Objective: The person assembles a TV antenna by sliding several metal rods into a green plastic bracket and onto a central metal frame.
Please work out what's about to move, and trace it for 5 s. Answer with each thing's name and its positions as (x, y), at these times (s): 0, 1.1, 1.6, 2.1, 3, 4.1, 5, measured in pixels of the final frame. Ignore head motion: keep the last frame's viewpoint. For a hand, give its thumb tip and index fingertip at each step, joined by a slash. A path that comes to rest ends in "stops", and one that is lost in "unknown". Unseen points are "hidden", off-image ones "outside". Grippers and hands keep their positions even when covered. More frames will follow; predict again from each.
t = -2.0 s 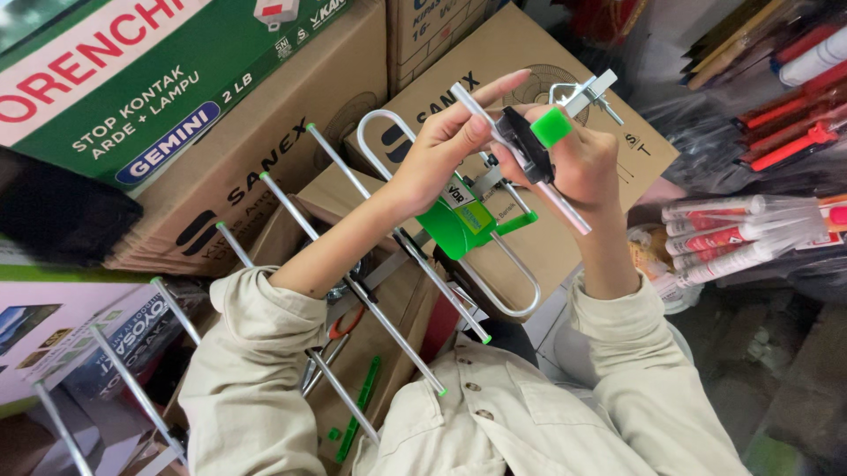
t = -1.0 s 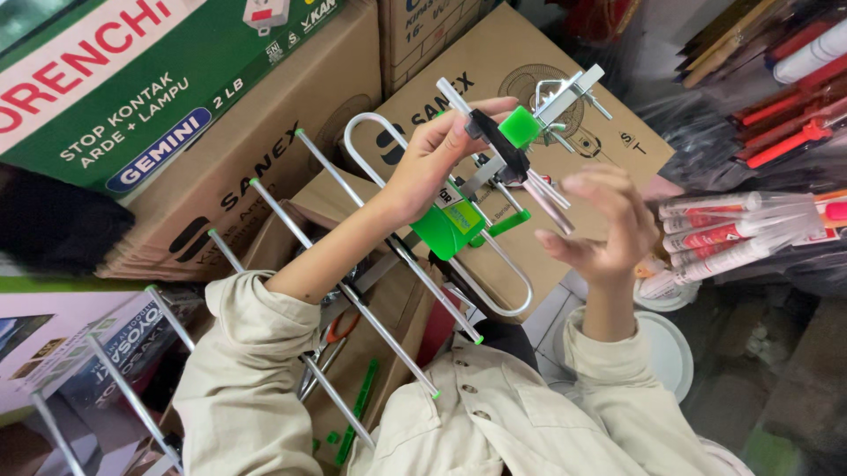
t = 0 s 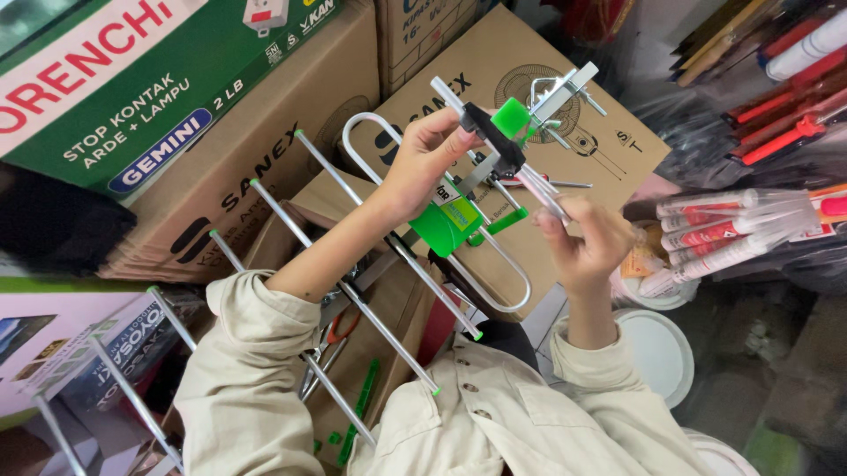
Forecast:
TV antenna frame with green plastic box: (445, 222) (450, 220) (447, 219) (459, 219) (431, 217) (450, 206) (464, 209)
silver metal rod: (499, 148) (494, 149) (481, 146) (489, 154) (495, 155) hidden hidden
left hand: (469, 131)/(491, 119) (443, 116)/(457, 68) (432, 112)/(466, 83) (460, 137)/(500, 96) (411, 228)/(421, 186) (378, 330)/(380, 280) (382, 328)/(389, 280)
right hand: (540, 210)/(554, 208) (558, 201)/(571, 197) (567, 202)/(566, 197) (527, 166)/(532, 135) (520, 276)/(518, 276) (382, 348)/(361, 333) (419, 312)/(406, 302)

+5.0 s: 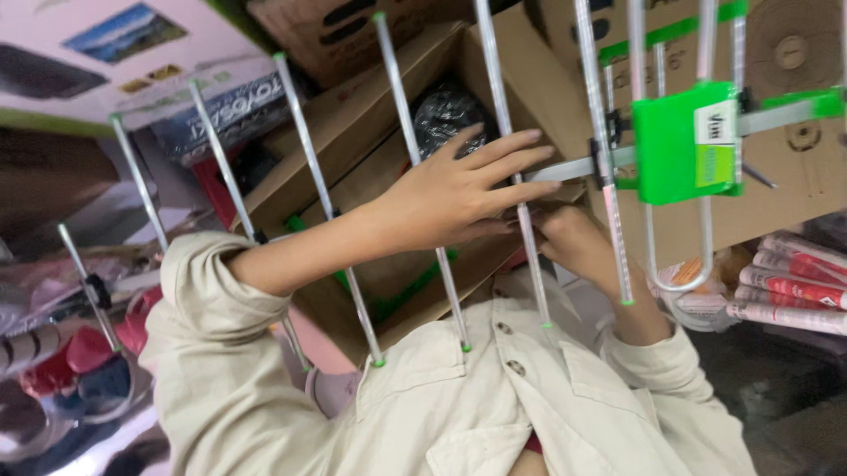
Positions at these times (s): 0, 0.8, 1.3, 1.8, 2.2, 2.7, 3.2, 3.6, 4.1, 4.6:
TV antenna frame with green plastic box: (686, 143) (634, 117) (700, 148) outside outside (780, 177) (796, 175) (788, 172) (813, 178) (813, 178)
silver metal rod: hidden (808, 65) outside outside hidden hidden hidden hidden hidden hidden
silver metal rod: hidden (537, 236) (671, 282) outside outside outside outside outside outside outside
left hand: (504, 231)/(553, 184) (561, 172)/(582, 113) (777, 60)/outside unknown
right hand: (523, 230)/(514, 214) (582, 258)/(587, 250) (755, 321)/(771, 322) outside outside outside outside outside outside outside

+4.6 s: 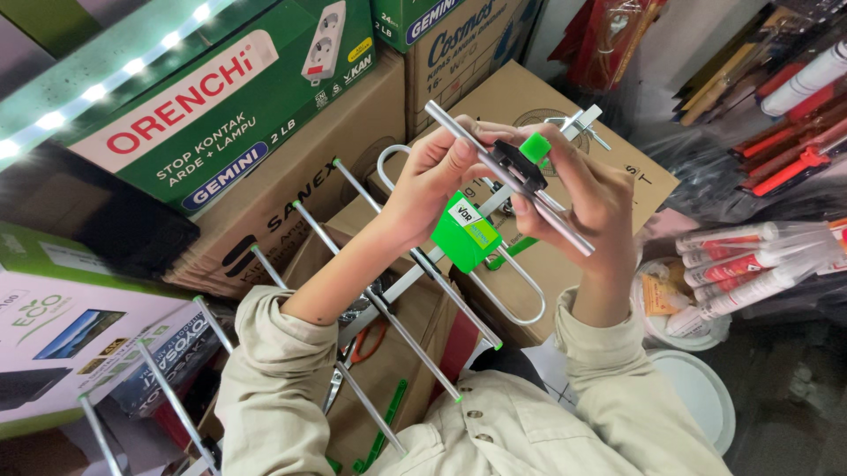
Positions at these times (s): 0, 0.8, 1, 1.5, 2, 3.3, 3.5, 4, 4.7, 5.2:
silver metal rod: hidden (536, 198) (531, 193) (517, 175) stops
silver metal rod: (510, 178) (507, 180) (523, 205) (632, 289) (600, 279) (615, 286) (616, 279) (617, 278) (598, 262) (590, 260)
left hand: (466, 142)/(495, 144) (465, 138)/(503, 140) (467, 144)/(502, 141) (466, 148)/(501, 137) (478, 159)/(494, 140) (478, 162)/(494, 148) (478, 161)/(497, 146) (474, 158)/(499, 141) (473, 163)/(504, 144) (482, 158)/(515, 144)
right hand: (512, 188)/(536, 130) (514, 220)/(567, 155) (545, 249)/(570, 240) (682, 342)/(701, 320) (645, 353)/(667, 339) (650, 335)/(679, 324) (648, 297)/(696, 311) (635, 328)/(666, 323) (618, 304)/(667, 296) (605, 294)/(624, 283)

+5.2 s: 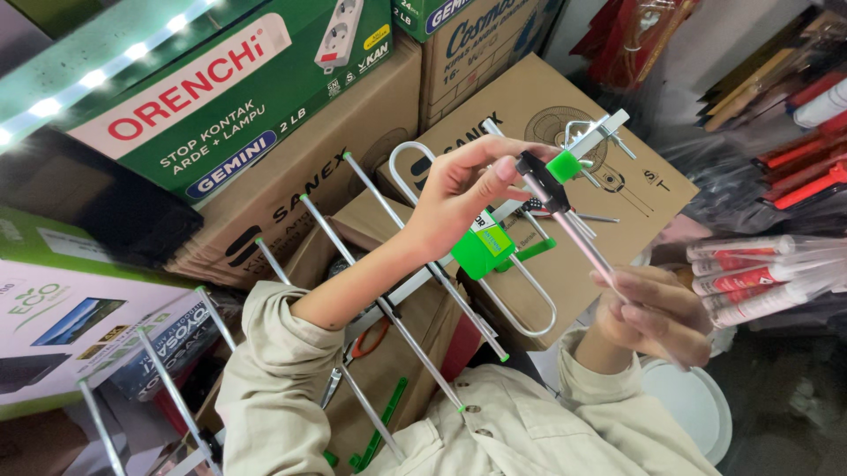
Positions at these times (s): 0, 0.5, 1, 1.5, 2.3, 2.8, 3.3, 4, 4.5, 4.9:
silver metal rod: (613, 278) (612, 274) (607, 265) (605, 267) (604, 262) (605, 271) (600, 276) (602, 274) (618, 272) (623, 267)
left hand: (509, 165)/(543, 151) (515, 165)/(546, 148) (510, 160)/(541, 141) (517, 167)/(549, 147) (492, 147)/(528, 137) (508, 162)/(533, 144) (509, 164)/(524, 160) (511, 165)/(529, 154) (518, 175)/(544, 155) (513, 170)/(548, 151)
right hand: (628, 315)/(648, 304) (633, 311)/(661, 305) (635, 306)/(658, 296) (624, 312)/(643, 299) (616, 301)/(640, 286) (592, 285)/(629, 283) (591, 278)/(630, 284) (604, 269)/(645, 276) (614, 272)/(661, 276) (619, 273)/(666, 276)

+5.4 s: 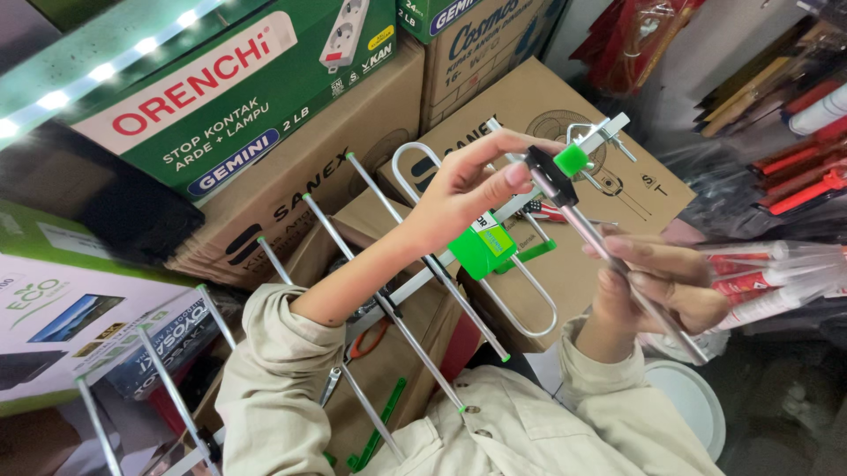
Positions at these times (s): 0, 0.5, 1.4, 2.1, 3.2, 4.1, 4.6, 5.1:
left hand: (521, 172)/(550, 155) (526, 178)/(556, 161) (523, 182)/(553, 166) (526, 182)/(555, 154) (532, 191)/(553, 158) (527, 173)/(547, 154) (522, 166)/(534, 145) (518, 165)/(539, 149)
right hand: (609, 268)/(658, 276) (551, 222)/(607, 166) (644, 300)/(613, 252) (596, 290)/(620, 270) (615, 281)/(641, 274) (618, 281)/(652, 279) (620, 268)/(667, 277) (636, 258)/(680, 271)

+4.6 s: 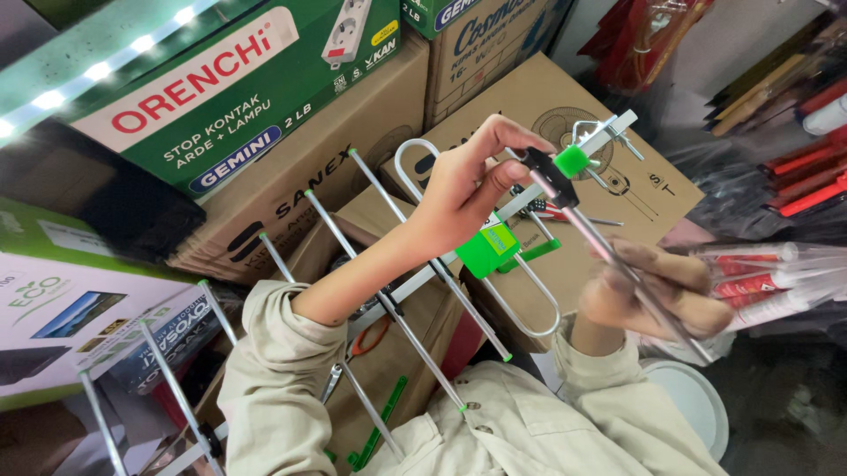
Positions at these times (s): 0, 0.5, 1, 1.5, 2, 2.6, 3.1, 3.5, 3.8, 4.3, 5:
silver metal rod: (622, 268) (637, 263) (641, 260) (618, 265) (616, 266) (615, 273) (622, 265) (613, 263) (605, 262) (606, 263) (604, 245)
left hand: (527, 166)/(540, 145) (523, 165)/(545, 149) (522, 169)/(549, 140) (522, 167)/(554, 130) (534, 174)/(571, 143) (532, 185)/(566, 156) (558, 225)/(573, 143) (541, 199)/(517, 103) (510, 178)/(483, 108) (510, 184)/(506, 104) (488, 135)/(469, 88)
right hand: (626, 273)/(673, 283) (643, 264)/(687, 277) (649, 260)/(693, 271) (612, 250)/(661, 264) (600, 281)/(615, 266) (609, 289)/(624, 271) (669, 316)/(694, 264) (578, 245)/(609, 197) (589, 218)/(587, 219) (583, 229)/(588, 224) (577, 225)/(594, 208)

